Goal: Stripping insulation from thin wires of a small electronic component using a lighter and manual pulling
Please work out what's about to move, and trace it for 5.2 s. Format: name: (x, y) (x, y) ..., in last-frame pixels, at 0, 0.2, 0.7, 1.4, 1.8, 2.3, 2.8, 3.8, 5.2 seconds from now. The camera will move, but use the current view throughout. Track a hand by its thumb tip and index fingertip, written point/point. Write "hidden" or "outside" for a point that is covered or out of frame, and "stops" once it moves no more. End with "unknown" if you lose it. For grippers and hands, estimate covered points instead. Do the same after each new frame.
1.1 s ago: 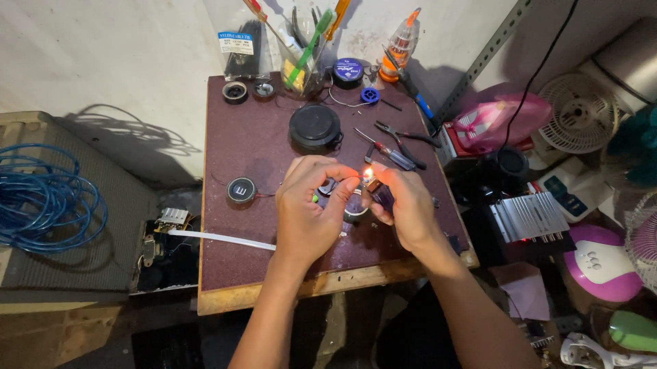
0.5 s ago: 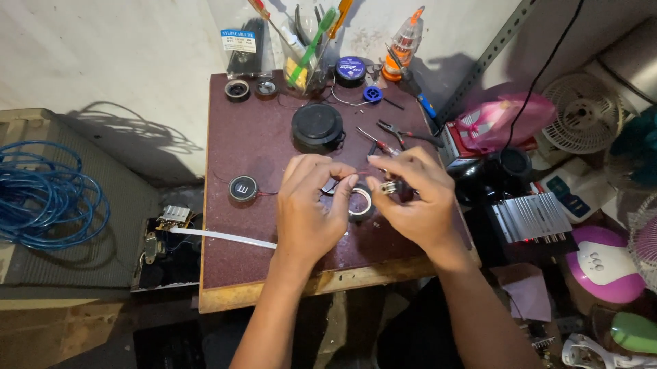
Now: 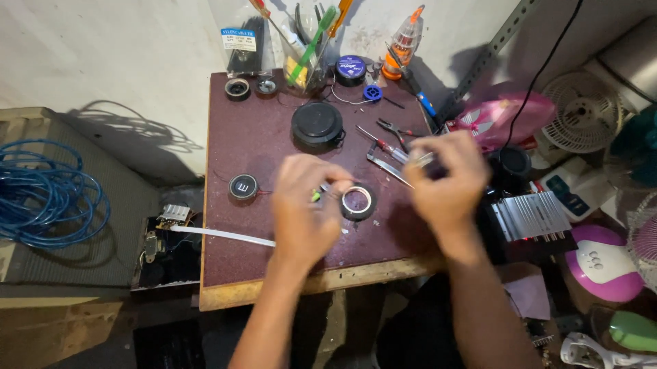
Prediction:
purple cigarette lighter: (430, 164) (460, 161) (403, 191) (393, 208) stops
short thin red wire: (337, 164) (327, 161) (336, 163) (347, 168) (359, 174) (369, 178) (364, 182) (365, 188) (365, 190)
left hand: (348, 178)/(348, 184) (317, 161)/(315, 165) (328, 163)/(327, 167) (338, 171)/(339, 171) (349, 176)/(350, 176) (357, 183)/(366, 181) (355, 188)/(359, 186) (360, 198)/(362, 197) (364, 200)/(366, 194)
right hand: (417, 150)/(413, 148) (428, 157)/(430, 155) (397, 199)/(399, 196) (388, 180)/(387, 175) (365, 182)/(371, 170) (377, 173)/(374, 173) (372, 176)/(371, 182) (370, 180)/(369, 186) (369, 180)/(367, 188)

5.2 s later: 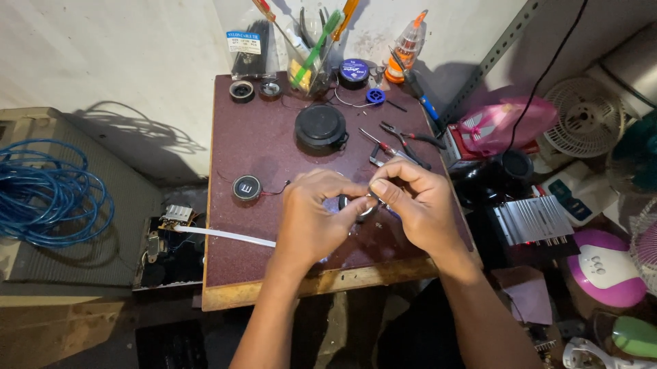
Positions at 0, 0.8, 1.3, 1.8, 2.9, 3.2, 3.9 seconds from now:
small green battery pack: hidden hidden hidden (311, 198) (360, 188) (371, 187) (377, 189)
left hand: (368, 201)/(369, 195) (372, 184)/(356, 183) (337, 185)/(328, 178) (314, 210)/(308, 192) (378, 200)/(363, 182) (385, 192)/(374, 177) (388, 196)/(374, 183)
right hand: (373, 181)/(370, 189) (362, 186)/(359, 178) (377, 174)/(375, 167) (392, 162)/(393, 159) (371, 189)/(375, 187) (391, 179)/(389, 179) (394, 182)/(392, 180)

